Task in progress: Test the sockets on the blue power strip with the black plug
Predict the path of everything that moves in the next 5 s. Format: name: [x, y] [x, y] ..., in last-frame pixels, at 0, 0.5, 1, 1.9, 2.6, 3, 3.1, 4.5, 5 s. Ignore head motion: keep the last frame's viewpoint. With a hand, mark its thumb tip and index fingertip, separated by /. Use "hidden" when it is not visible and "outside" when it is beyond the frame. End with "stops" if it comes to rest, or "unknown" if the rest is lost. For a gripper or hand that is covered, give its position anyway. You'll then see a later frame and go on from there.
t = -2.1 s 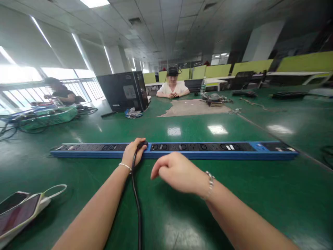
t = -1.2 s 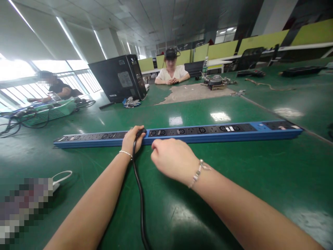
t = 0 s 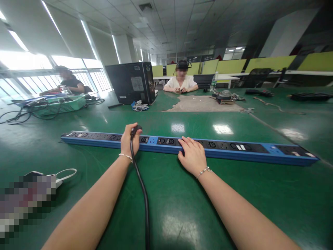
black plug with cord: [136, 129] [122, 135] [123, 135] [124, 137] [127, 136] [127, 137] stops
left hand: [138, 130]/[134, 125] [126, 136]/[124, 131] [127, 136]/[125, 131] [128, 139]/[127, 133] [128, 136]/[124, 137] [128, 136]/[125, 137] [128, 136]/[126, 137] [132, 136]/[126, 142] [132, 136]/[128, 139]

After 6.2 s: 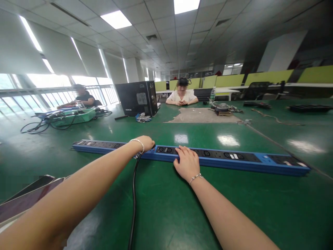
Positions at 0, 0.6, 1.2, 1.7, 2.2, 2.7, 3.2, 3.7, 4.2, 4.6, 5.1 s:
black plug with cord: [152, 146] [150, 148] [149, 148] [149, 149] [150, 149] [151, 149] [167, 141] [175, 147] [177, 149] [179, 151] [180, 151]
left hand: [153, 145]/[150, 148] [152, 145]/[150, 146] [151, 149]/[150, 150] [154, 148]/[153, 150] [154, 148]/[153, 149] [155, 147]/[152, 149] [171, 136]/[160, 144] [181, 144]/[173, 149] unknown
right hand: [178, 158]/[176, 149] [178, 158]/[176, 149] [178, 158]/[176, 149] [179, 159]/[178, 148] [191, 163]/[191, 148] [191, 163]/[191, 149] unknown

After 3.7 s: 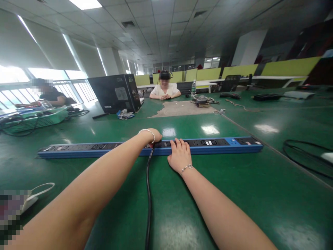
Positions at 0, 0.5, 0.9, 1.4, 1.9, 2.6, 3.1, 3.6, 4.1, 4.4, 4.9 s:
black plug with cord: [157, 141] [159, 143] [161, 144] [162, 144] [159, 144] [160, 145] [160, 144] [160, 144] [197, 134] [198, 139] [198, 141]
right hand: [171, 154]/[171, 141] [171, 154]/[171, 141] [172, 154]/[172, 141] [171, 154]/[171, 141] [163, 153]/[159, 141] [159, 145]/[160, 141] [159, 144]/[159, 140] [160, 144]/[159, 140] [193, 135]/[195, 132] [198, 139]/[198, 137] [197, 140]/[196, 137]

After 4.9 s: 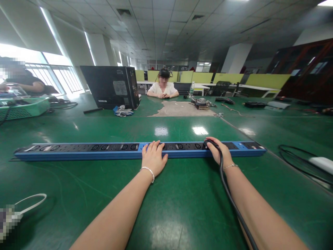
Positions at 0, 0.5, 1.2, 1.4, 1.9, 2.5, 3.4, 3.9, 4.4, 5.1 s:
black plug with cord: [208, 144] [208, 143] [208, 145] [207, 145] [220, 138] [237, 142] [234, 144] hidden hidden [243, 144]
right hand: [208, 143]/[206, 140] [208, 144]/[205, 140] [207, 146]/[204, 141] [206, 146]/[204, 140] [220, 139]/[217, 135] [235, 141]/[236, 142] [231, 145]/[234, 141] unknown

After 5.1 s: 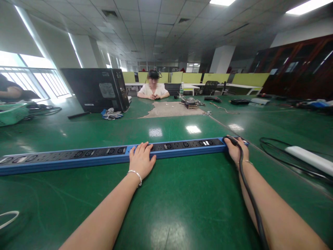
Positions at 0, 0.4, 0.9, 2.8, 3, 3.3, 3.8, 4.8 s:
black plug with cord: [228, 140] [227, 140] [231, 135] [220, 140] [219, 140] [210, 137] [197, 140] [195, 142]
right hand: [226, 140]/[227, 137] [225, 140]/[228, 138] [233, 136]/[232, 134] [219, 141]/[220, 140] [220, 140]/[220, 138] [212, 136]/[212, 135] [197, 140]/[197, 136] [194, 144]/[195, 140]

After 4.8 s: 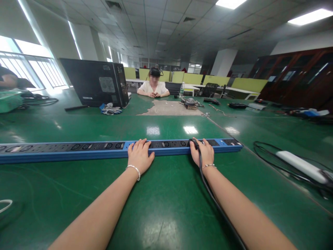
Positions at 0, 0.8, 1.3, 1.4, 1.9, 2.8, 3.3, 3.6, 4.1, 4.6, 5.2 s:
black plug with cord: [193, 142] [182, 139] [161, 141] [161, 141] [161, 140] [157, 143] [158, 145] [158, 148] [158, 146] [158, 144] [149, 135]
left hand: [152, 152]/[151, 143] [153, 152]/[151, 143] [152, 152]/[151, 143] [153, 152]/[151, 143] [153, 152]/[151, 143] [152, 152]/[151, 143] [152, 153]/[153, 139] [155, 151]/[159, 141] [156, 148]/[160, 142] [158, 146]/[159, 142] [149, 136]/[148, 129]
right hand: [191, 143]/[193, 139] [183, 141]/[184, 135] [159, 139]/[160, 137] [159, 140]/[159, 137] [158, 139]/[160, 136] [155, 142]/[158, 139] [159, 149]/[158, 138] [159, 151]/[159, 139] [159, 151]/[159, 139] [161, 151]/[159, 139] [160, 152]/[157, 141]

